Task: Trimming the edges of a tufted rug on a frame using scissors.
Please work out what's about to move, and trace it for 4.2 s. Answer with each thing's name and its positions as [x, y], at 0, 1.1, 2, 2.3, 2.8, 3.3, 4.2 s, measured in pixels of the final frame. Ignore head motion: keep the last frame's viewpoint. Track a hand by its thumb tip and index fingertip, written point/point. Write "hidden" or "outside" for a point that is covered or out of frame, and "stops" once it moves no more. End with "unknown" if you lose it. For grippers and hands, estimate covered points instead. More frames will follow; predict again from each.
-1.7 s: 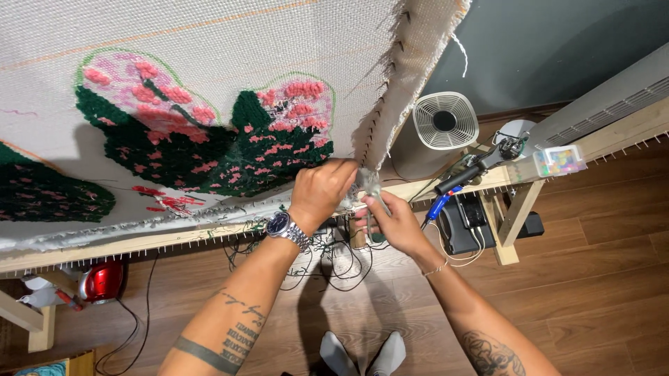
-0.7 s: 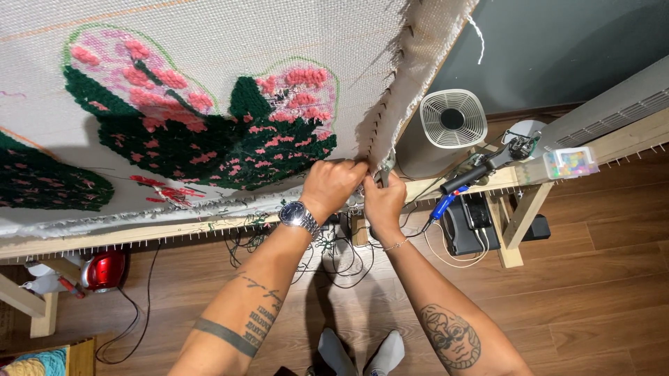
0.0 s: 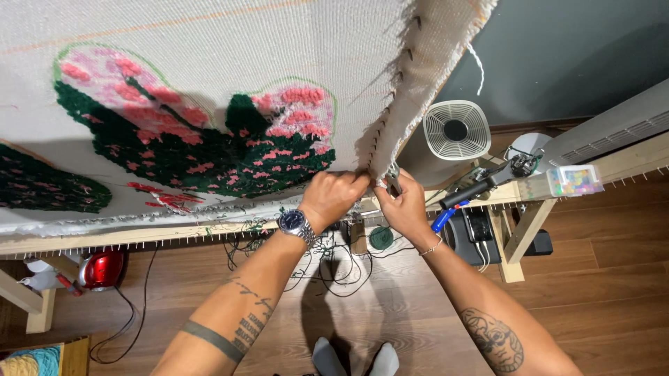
metal scissors: [393, 182] [386, 186] [397, 179] [379, 218] [360, 211] stops
right hand: [376, 184]/[375, 176] [369, 179]/[372, 173] [374, 183]/[385, 184] [374, 216]/[366, 217] [366, 203]/[351, 208] stops

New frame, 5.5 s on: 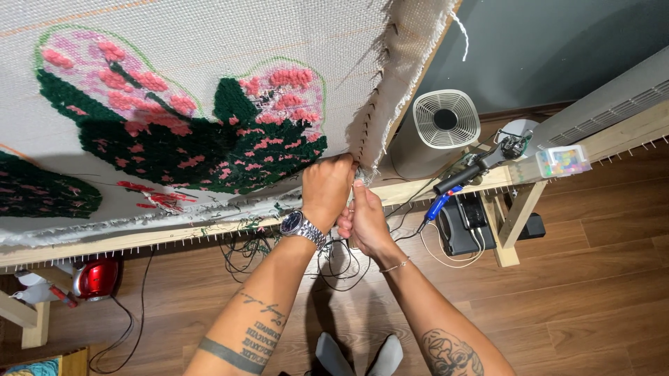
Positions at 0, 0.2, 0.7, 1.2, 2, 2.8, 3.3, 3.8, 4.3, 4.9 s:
metal scissors: [355, 192] [358, 191] [364, 189] [369, 207] [374, 181] [380, 170] stops
left hand: [351, 165]/[348, 169] [352, 168]/[348, 172] [354, 164]/[350, 167] [354, 171]/[351, 169] [362, 173]/[353, 170] [364, 172]/[357, 170] [364, 172]/[355, 169] [349, 173]/[345, 172] stops
right hand: [360, 181]/[351, 199] [361, 181]/[351, 198] [364, 180]/[361, 200] [370, 202]/[359, 204] [355, 178]/[358, 183] [368, 175]/[362, 167] [372, 174]/[364, 166] [365, 173]/[362, 164] [364, 172]/[364, 162] [363, 172]/[369, 166]

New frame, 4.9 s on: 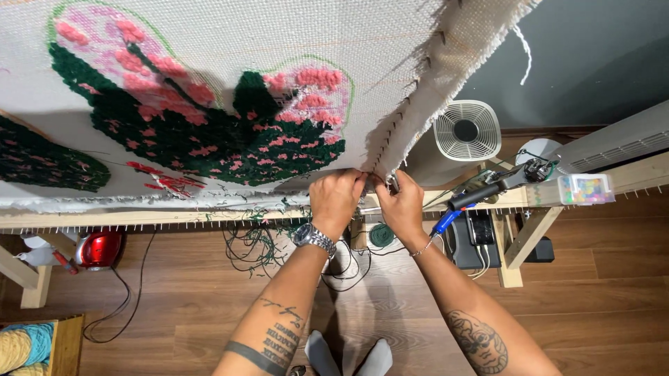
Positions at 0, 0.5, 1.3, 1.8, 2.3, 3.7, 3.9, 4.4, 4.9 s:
metal scissors: [392, 184] [410, 189] [366, 200] [365, 200] [365, 199] [381, 213] [405, 194] [388, 191] [393, 187]
right hand: [377, 180]/[384, 174] [392, 193]/[398, 191] [365, 196]/[357, 213] [365, 196]/[356, 212] [365, 193]/[356, 206] [373, 208]/[368, 216] [375, 198]/[385, 191] [374, 186]/[375, 190] [376, 191]/[375, 190]

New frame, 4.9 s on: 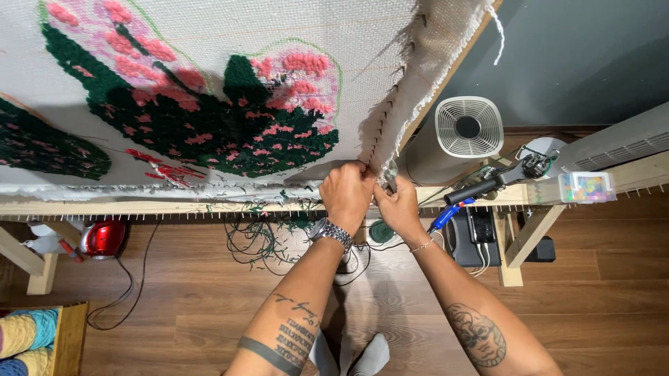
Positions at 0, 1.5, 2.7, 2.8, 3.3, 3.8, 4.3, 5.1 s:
metal scissors: [389, 180] [405, 188] [360, 196] [361, 196] [361, 194] [369, 191] [392, 201] [381, 187]
left hand: [370, 174]/[363, 171] [359, 173]/[355, 174] [354, 172]/[355, 175] [354, 173]/[355, 174] [355, 172]/[356, 175] [357, 172]/[354, 173] [359, 181]/[357, 175] [369, 176]/[364, 179]
right hand: [372, 183]/[371, 182] [390, 188]/[389, 192] [364, 189]/[353, 205] [364, 189]/[353, 204] [365, 185]/[357, 202] [370, 185]/[370, 207] [365, 202]/[371, 195] [366, 181]/[371, 191]

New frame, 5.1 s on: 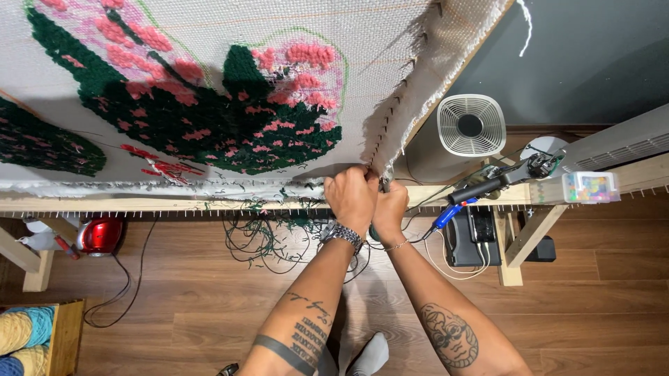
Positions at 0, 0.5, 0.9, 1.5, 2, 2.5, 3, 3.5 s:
metal scissors: [384, 185] [388, 182] [390, 183] [388, 183] [383, 184] [387, 183] [401, 181] [361, 201]
left hand: [372, 174]/[367, 177] [371, 175]/[367, 175] [373, 173]/[369, 175] [360, 175]/[356, 174] stops
right hand: [369, 179]/[374, 189] [374, 180]/[372, 176] [377, 181]/[379, 187] [373, 179]/[375, 173] [373, 176]/[376, 167] [373, 177]/[377, 167] [380, 183]/[388, 183] [361, 199]/[352, 212]

